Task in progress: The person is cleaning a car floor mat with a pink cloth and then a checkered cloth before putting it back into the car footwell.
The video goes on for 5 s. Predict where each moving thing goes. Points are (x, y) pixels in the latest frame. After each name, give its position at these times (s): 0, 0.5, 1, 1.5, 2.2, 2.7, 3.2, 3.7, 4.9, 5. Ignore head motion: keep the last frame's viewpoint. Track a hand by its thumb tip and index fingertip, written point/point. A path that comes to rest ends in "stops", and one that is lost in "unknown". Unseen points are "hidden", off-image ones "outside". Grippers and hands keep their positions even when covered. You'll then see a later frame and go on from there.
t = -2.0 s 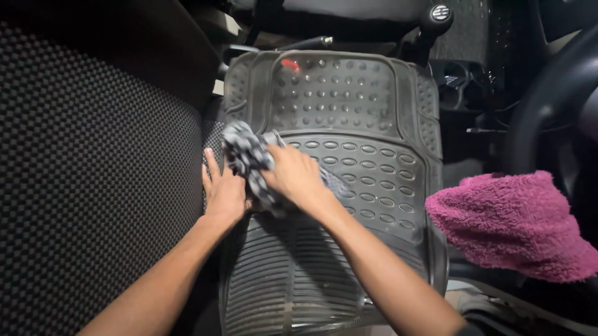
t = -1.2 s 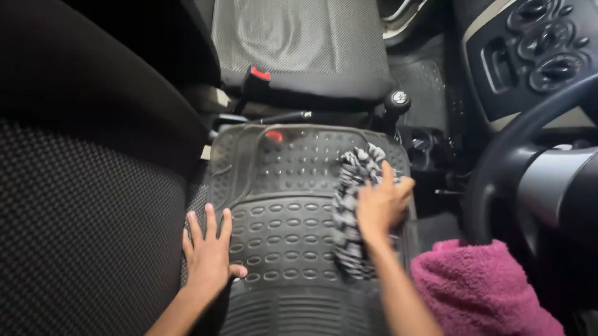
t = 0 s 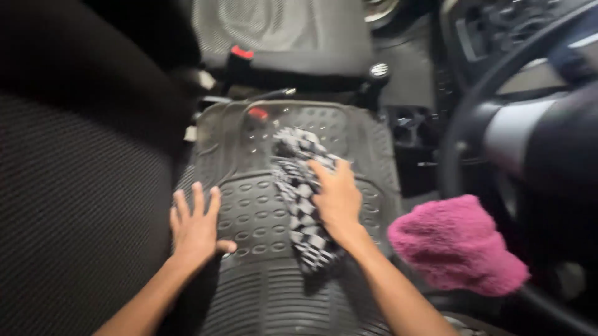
black-and-white checkered cloth: (305, 198) (249, 330) outside hidden hidden hidden hidden hidden hidden hidden
left hand: (238, 244)/(216, 182) (231, 262)/(228, 241) outside unknown
right hand: (316, 196)/(309, 164) outside/(253, 309) outside unknown

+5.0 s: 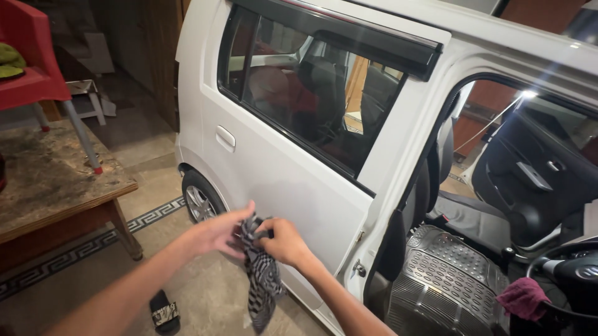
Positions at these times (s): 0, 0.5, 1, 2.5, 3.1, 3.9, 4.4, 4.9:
black-and-white checkered cloth: (262, 271) (256, 297) (291, 224) (458, 269) (448, 256) (487, 265) (486, 277) (493, 294)
left hand: (252, 203)/(260, 217) (258, 248)/(254, 254) (263, 183)/(267, 188) (444, 264)/(442, 265) (441, 227)/(439, 223) (431, 247)/(430, 231) (445, 260)/(443, 248) (444, 275)/(442, 263)
right hand: (259, 242)/(262, 234) (283, 257)/(269, 253) (333, 218)/(331, 214) (455, 274)/(465, 272) (439, 258)/(443, 250) (472, 262)/(484, 259) (471, 274)/(483, 269) (489, 298)/(500, 292)

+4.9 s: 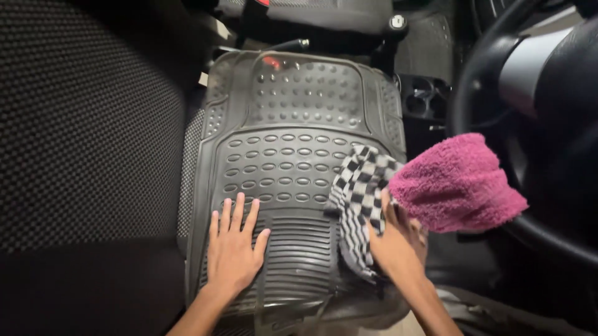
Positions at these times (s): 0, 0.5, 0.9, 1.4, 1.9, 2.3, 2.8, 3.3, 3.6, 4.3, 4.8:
black-and-white checkered cloth: (369, 207) (370, 222) (384, 236) (440, 326) outside outside (304, 204) (325, 210) (325, 210) hidden hidden
translucent gray car floor mat: (299, 191) (299, 191) (303, 202) (361, 247) (371, 260) (359, 265) (358, 253) (355, 242) (349, 217) (369, 188) (364, 179)
left hand: (268, 230)/(255, 197) (247, 193)/(220, 160) (247, 200)/(244, 156) (376, 246)/(416, 219) (422, 258)/(444, 247) (413, 229)/(441, 216) (377, 208)/(394, 195) (414, 235)/(429, 222) (433, 223)/(439, 216) (427, 178)/(428, 170) (439, 177)/(438, 171)
right hand: (364, 223)/(380, 188) (367, 246)/(373, 216) (394, 235)/(409, 223) (455, 316)/(452, 298) outside/(498, 319) outside (301, 234)/(303, 212) (440, 301)/(427, 293) (410, 264)/(392, 264) (458, 254)/(454, 248) (430, 243)/(419, 237)

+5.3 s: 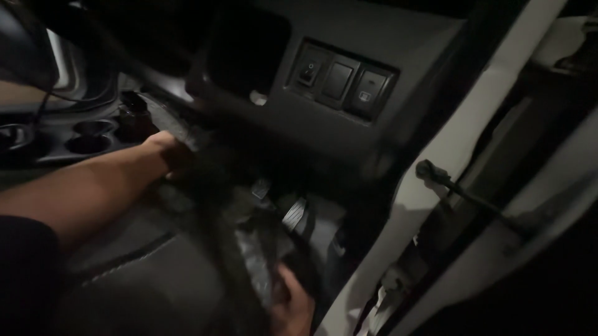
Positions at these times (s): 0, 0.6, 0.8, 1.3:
translucent gray car floor mat: (182, 257) (225, 285) (210, 291) (194, 282)
left hand: (208, 164)/(212, 156) (195, 192)/(189, 192) (183, 211)/(179, 213) (171, 208)/(170, 208)
right hand: (278, 281)/(284, 270) (293, 263)/(299, 259) (286, 260)/(288, 258) (275, 256)/(277, 257)

